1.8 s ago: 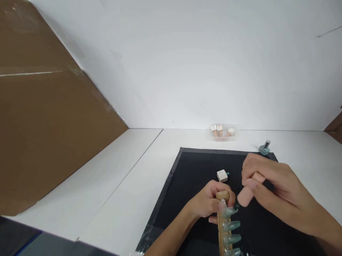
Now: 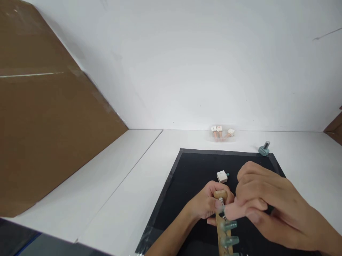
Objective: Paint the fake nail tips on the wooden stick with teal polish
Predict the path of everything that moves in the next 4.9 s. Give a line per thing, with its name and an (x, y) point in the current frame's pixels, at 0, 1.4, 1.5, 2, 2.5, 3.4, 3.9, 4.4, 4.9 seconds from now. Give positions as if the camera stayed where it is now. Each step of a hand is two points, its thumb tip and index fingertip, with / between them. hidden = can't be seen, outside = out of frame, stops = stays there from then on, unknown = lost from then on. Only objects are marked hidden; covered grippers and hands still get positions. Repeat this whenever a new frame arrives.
wooden stick with fake nail tips: (225, 238) (225, 239) (227, 236) (224, 240) (236, 240) (238, 239) (238, 228) (236, 226) (231, 226)
pink-handled nail polish brush: (244, 208) (251, 198) (252, 197) (254, 195) (250, 197) (254, 197) (249, 197) (247, 198) (262, 168)
left hand: (225, 207)/(227, 207) (216, 197)/(222, 199) (212, 198)/(218, 198) (219, 199)/(217, 200) (231, 198)/(226, 199) (234, 198)/(229, 197) (236, 190)/(230, 191) (237, 188)/(230, 190) (228, 189)/(224, 192)
right hand: (243, 202)/(245, 218) (249, 190)/(247, 204) (250, 190)/(248, 202) (252, 187)/(248, 199) (248, 191)/(247, 203) (250, 191)/(248, 205) (248, 193)/(246, 209) (247, 194)/(245, 208) (266, 163)/(255, 164)

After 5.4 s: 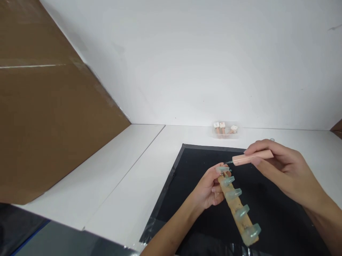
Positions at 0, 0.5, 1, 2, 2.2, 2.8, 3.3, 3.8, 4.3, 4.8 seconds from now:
wooden stick with fake nail tips: (235, 203) (234, 203) (234, 202) (232, 199) (233, 199) (230, 200) (233, 197) (231, 196) (227, 202) (226, 207)
pink-handled nail polish brush: (252, 157) (243, 164) (250, 162) (247, 163) (242, 165) (249, 167) (246, 166) (241, 164) (253, 164) (253, 164)
left hand: (224, 168)/(224, 173) (224, 165)/(225, 170) (224, 165)/(224, 170) (228, 168)/(224, 172) (228, 167)/(224, 172) (227, 167)/(222, 173) (231, 164)/(224, 170) (232, 167)/(227, 170) (228, 169)/(222, 174) (228, 175)/(222, 178)
right hand: (250, 156)/(245, 159) (237, 162)/(240, 170) (243, 156)/(246, 170) (243, 158)/(244, 170) (238, 160)/(239, 171) (242, 159)/(247, 173) (241, 160)/(244, 173) (235, 159)/(238, 172) (246, 157)/(251, 171) (246, 157)/(255, 171)

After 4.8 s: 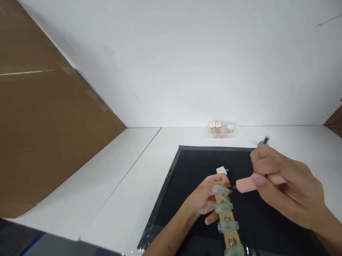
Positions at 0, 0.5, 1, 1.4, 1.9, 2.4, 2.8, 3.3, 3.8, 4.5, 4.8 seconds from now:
wooden stick with fake nail tips: (228, 227) (228, 229) (233, 231) (234, 235) (233, 237) (231, 238) (228, 235) (229, 236) (226, 220) (222, 197) (233, 199)
pink-handled nail polish brush: (259, 181) (260, 183) (260, 185) (261, 184) (255, 184) (254, 188) (259, 190) (255, 187) (251, 189) (278, 201) hidden
left hand: (229, 187)/(222, 190) (230, 191)/(221, 192) (232, 191)/(229, 191) (233, 195)/(229, 194) (231, 195)/(228, 195) (228, 198)/(226, 196) (226, 196)/(223, 197) (228, 198)/(228, 199) unknown
right hand: (250, 171)/(263, 191) (253, 172)/(267, 195) (252, 174)/(265, 195) (252, 174)/(264, 194) (249, 174)/(261, 194) (252, 175)/(266, 196) (253, 177)/(271, 195) (249, 178)/(266, 196) (244, 180)/(264, 201) (246, 183)/(261, 202) unknown

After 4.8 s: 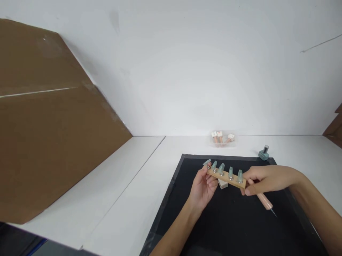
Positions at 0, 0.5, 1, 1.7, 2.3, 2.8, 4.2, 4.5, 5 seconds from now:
wooden stick with fake nail tips: (225, 177) (220, 177) (219, 179) (218, 191) (215, 183) (213, 183) (222, 188) (222, 190) (220, 190)
pink-handled nail polish brush: (261, 196) (258, 198) (256, 195) (246, 171) (243, 169) (242, 166) (236, 173) (235, 173) (231, 182)
left hand: (211, 166)/(209, 165) (219, 174)/(217, 169) (230, 186)/(227, 183) (229, 197)/(225, 194) (224, 185)/(222, 183) (217, 186)/(216, 186) (226, 195)/(226, 196) (223, 198)/(225, 199) (223, 197)/(224, 195)
right hand: (242, 193)/(256, 195) (237, 194)/(252, 194) (240, 195)/(251, 196) (239, 171)/(243, 177) (239, 170)/(236, 170) (240, 169)/(234, 169) (230, 172)/(231, 182) (230, 172)/(230, 181) (228, 178)/(228, 188)

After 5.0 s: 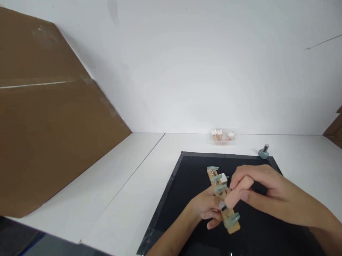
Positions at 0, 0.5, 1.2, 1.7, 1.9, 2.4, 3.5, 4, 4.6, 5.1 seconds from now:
wooden stick with fake nail tips: (222, 198) (222, 197) (222, 198) (221, 196) (223, 192) (220, 196) (220, 196) (221, 194) (221, 193) (225, 211)
pink-handled nail polish brush: (238, 192) (241, 184) (243, 181) (245, 189) (241, 194) (245, 191) (244, 190) (243, 193) (244, 196) (251, 182)
left hand: (226, 208)/(227, 203) (227, 206)/(227, 202) (223, 210)/(226, 207) (224, 208)/(227, 204) (227, 204)/(228, 202) (222, 208)/(225, 206) (222, 205)/(225, 205) (223, 203)/(225, 204) (221, 203)/(226, 203) (230, 226)/(232, 220)
right hand: (234, 187)/(234, 200) (234, 183)/(238, 196) (237, 180)/(240, 193) (237, 186)/(241, 199) (234, 194)/(242, 208) (236, 186)/(246, 199) (236, 188)/(240, 202) (237, 191)/(241, 206) (239, 194)/(239, 208) (244, 180)/(251, 193)

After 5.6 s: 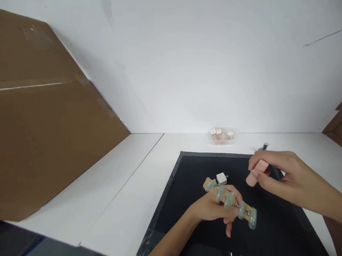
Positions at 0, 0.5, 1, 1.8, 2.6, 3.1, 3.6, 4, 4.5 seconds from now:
wooden stick with fake nail tips: (229, 201) (228, 195) (229, 193) (235, 192) (236, 194) (238, 190) (238, 194) (233, 177) (235, 186)
pink-handled nail polish brush: (257, 173) (257, 172) (256, 172) (252, 177) (253, 176) (252, 185) (251, 176) (251, 182) (249, 174)
left hand: (240, 216)/(240, 205) (236, 207)/(239, 198) (237, 202)/(241, 192) (243, 203)/(242, 193) (241, 205)/(233, 191) (246, 200)/(235, 187) (245, 204)/(233, 191) (242, 185)/(228, 179) (243, 194)/(230, 186)
right hand: (251, 172)/(259, 184) (252, 172)/(259, 183) (254, 171)/(257, 182) (247, 178)/(253, 188) (246, 175)/(252, 187) (251, 187)/(249, 198) (245, 175)/(252, 188) (253, 184)/(249, 194) (250, 175)/(252, 186)

